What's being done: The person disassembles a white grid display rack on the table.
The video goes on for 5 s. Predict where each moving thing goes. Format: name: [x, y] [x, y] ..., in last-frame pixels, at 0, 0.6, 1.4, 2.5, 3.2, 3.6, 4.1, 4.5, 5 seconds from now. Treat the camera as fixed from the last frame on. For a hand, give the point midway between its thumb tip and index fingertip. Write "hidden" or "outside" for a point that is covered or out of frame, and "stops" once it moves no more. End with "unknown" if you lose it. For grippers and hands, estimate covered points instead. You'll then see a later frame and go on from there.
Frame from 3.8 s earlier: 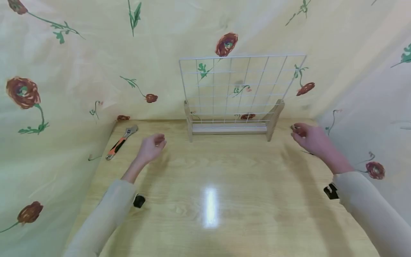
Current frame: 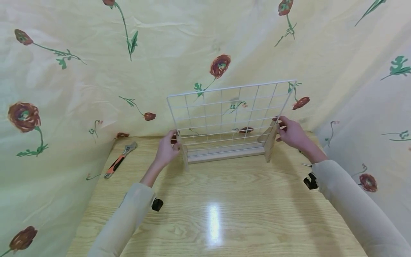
white wire grid panel: [229, 124] [226, 128] [224, 133] [219, 137] [215, 140] [212, 142] [208, 144] [204, 145] [199, 147]
wooden rack stand: [226, 153] [225, 157] [223, 162] [219, 167] [216, 170] [214, 171] [211, 172] [208, 174] [203, 175]
left hand: [186, 138] [184, 143] [180, 149] [176, 157] [171, 162] [168, 165] [164, 168] [161, 170] [155, 173]
right hand: [282, 125] [281, 128] [280, 132] [276, 135] [272, 137] [269, 138] [266, 139] [263, 140] [256, 138]

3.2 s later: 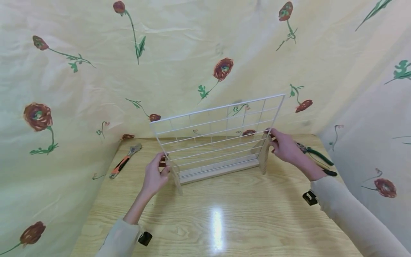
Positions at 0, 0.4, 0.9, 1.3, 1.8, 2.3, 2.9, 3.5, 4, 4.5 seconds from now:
white wire grid panel: [218, 141] [215, 143] [211, 144] [207, 146] [202, 148] [198, 149] [191, 152] [188, 152] stops
wooden rack stand: [219, 171] [217, 171] [214, 172] [211, 174] [206, 175] [203, 177] [197, 179] [193, 180] stops
left hand: [175, 162] [172, 164] [168, 168] [165, 170] [160, 172] [156, 174] [149, 177] [145, 179] stops
right hand: [274, 139] [272, 140] [268, 140] [265, 142] [258, 139] [255, 140] [249, 143] [247, 140] [201, 157] [194, 150]

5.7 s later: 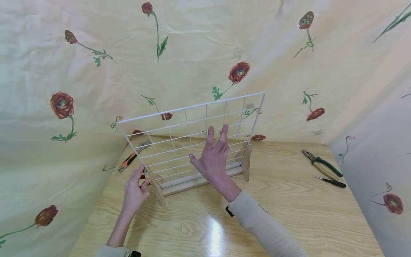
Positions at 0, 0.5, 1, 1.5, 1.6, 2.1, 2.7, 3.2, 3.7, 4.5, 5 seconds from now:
white wire grid panel: [198, 144] [198, 138] [197, 131] [196, 124] [195, 122] [196, 113] [217, 110] [248, 125] [262, 138] [266, 144] [266, 145]
left hand: [154, 173] [154, 174] [155, 174] [154, 173] [154, 173] [154, 174] [156, 174] [157, 176] [159, 177] [157, 181] [155, 183]
right hand: [206, 141] [204, 135] [203, 128] [202, 120] [202, 118] [204, 107] [229, 105] [255, 121] [267, 135] [271, 141] [270, 142]

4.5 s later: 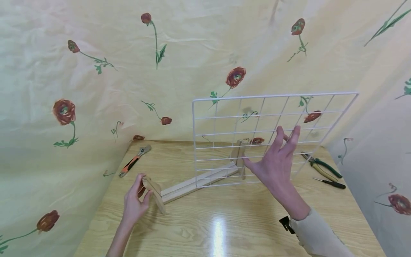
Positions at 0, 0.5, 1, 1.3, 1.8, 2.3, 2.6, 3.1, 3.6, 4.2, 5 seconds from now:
wooden rack stand: [199, 183] [197, 181] [194, 180] [192, 179] [189, 177] [185, 175] [183, 175] [181, 174] [177, 173] [173, 172] [172, 173]
left hand: [157, 184] [155, 186] [153, 189] [153, 190] [151, 192] [150, 192] [150, 194] [149, 195] [148, 196] [147, 199] [150, 201]

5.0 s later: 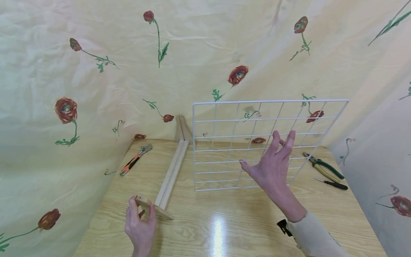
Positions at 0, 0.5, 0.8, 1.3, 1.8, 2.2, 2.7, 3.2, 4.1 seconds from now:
white wire grid panel: [259, 150] [258, 150] [258, 150] [257, 152] [256, 154] [250, 156] [243, 161] [239, 167] [233, 174]
right hand: [264, 148] [263, 148] [263, 148] [262, 150] [261, 152] [257, 153] [251, 154] [246, 157] [240, 163]

